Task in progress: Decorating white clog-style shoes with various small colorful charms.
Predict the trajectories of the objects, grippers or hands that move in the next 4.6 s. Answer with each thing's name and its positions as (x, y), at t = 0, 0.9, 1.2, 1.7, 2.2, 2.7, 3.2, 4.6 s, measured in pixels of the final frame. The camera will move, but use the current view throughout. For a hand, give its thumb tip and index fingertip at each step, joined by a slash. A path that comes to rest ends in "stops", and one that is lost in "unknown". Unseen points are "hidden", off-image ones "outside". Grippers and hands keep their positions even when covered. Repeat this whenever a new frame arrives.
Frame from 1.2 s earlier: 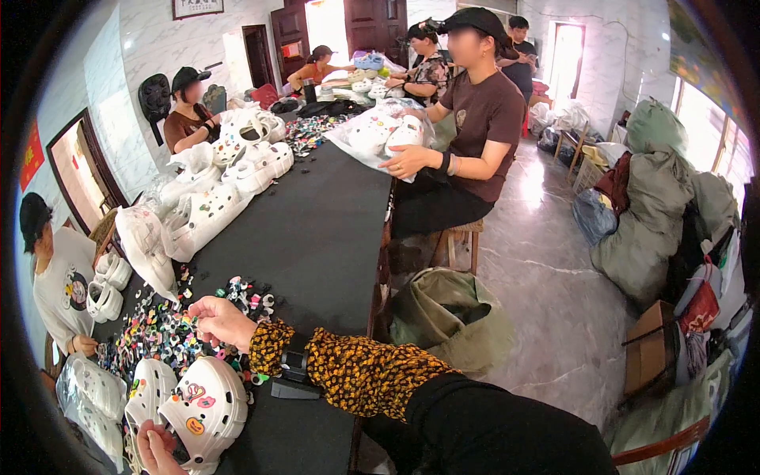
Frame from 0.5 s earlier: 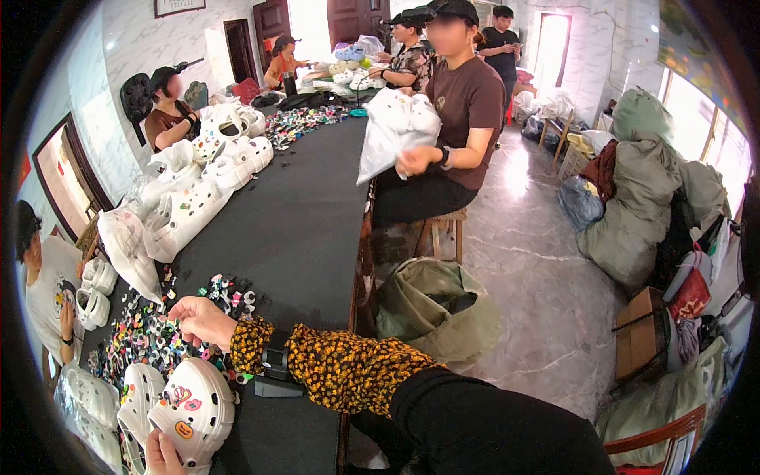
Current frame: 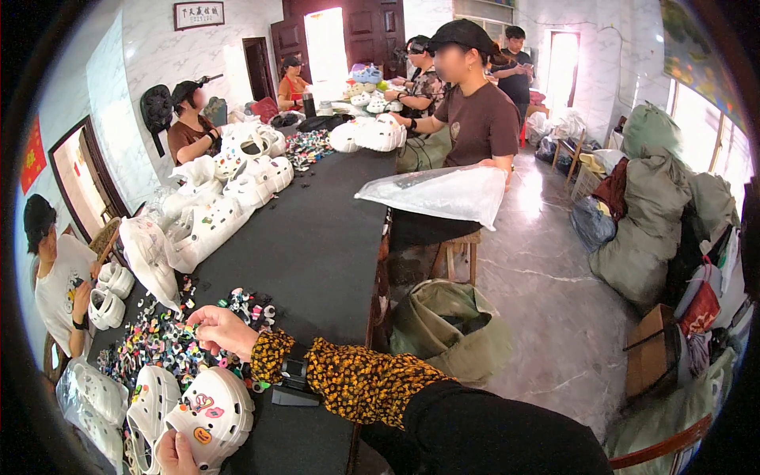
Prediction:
white clog with pumpkin, baseball and pink charms: (211, 418) (211, 418) (211, 421) (213, 425) (202, 422) (196, 417) (200, 418) (187, 433)
left hand: (181, 435)/(178, 430) (182, 434)/(177, 427) (187, 434)/(181, 433) (187, 436)/(183, 434) (165, 437)/(161, 430) (200, 462)/(173, 430) (166, 433)/(171, 422) (197, 431)/(202, 419)
right hand: (198, 333)/(190, 324) (199, 330)/(193, 322) (197, 333)/(192, 327) (196, 339)/(189, 334) (192, 340)/(186, 335) (189, 331)/(183, 328) (191, 329)/(184, 326) (195, 404)/(189, 403)

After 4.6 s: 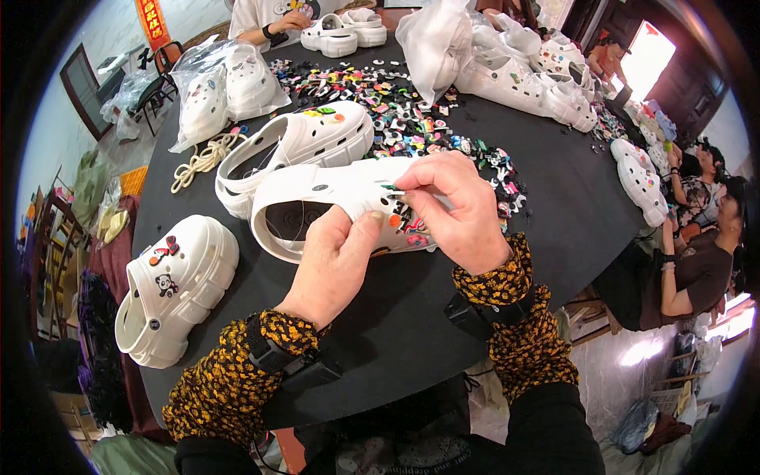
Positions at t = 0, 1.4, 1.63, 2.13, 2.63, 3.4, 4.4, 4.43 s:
white clog with pumpkin, baseball and pink charms: (350, 202) (370, 209) (370, 209) (370, 209) (359, 196) (363, 198) (354, 199) (356, 201)
small green charm: (391, 188) (420, 161) (419, 161) (399, 181) (386, 188) (386, 185) hidden hidden
left hand: (374, 214)/(386, 207) (351, 183)/(370, 191) (351, 182)/(370, 188) (350, 180)/(371, 182) (328, 168)/(346, 173) (367, 197)/(374, 184) (329, 191)/(332, 165) (327, 192)/(331, 166)
right hand: (410, 193)/(409, 186) (442, 171)/(439, 162) (441, 170)/(438, 160) (417, 192)/(418, 187) (406, 199)/(403, 192) (402, 218)/(396, 197) (386, 195)/(378, 182) (387, 192)/(379, 179)

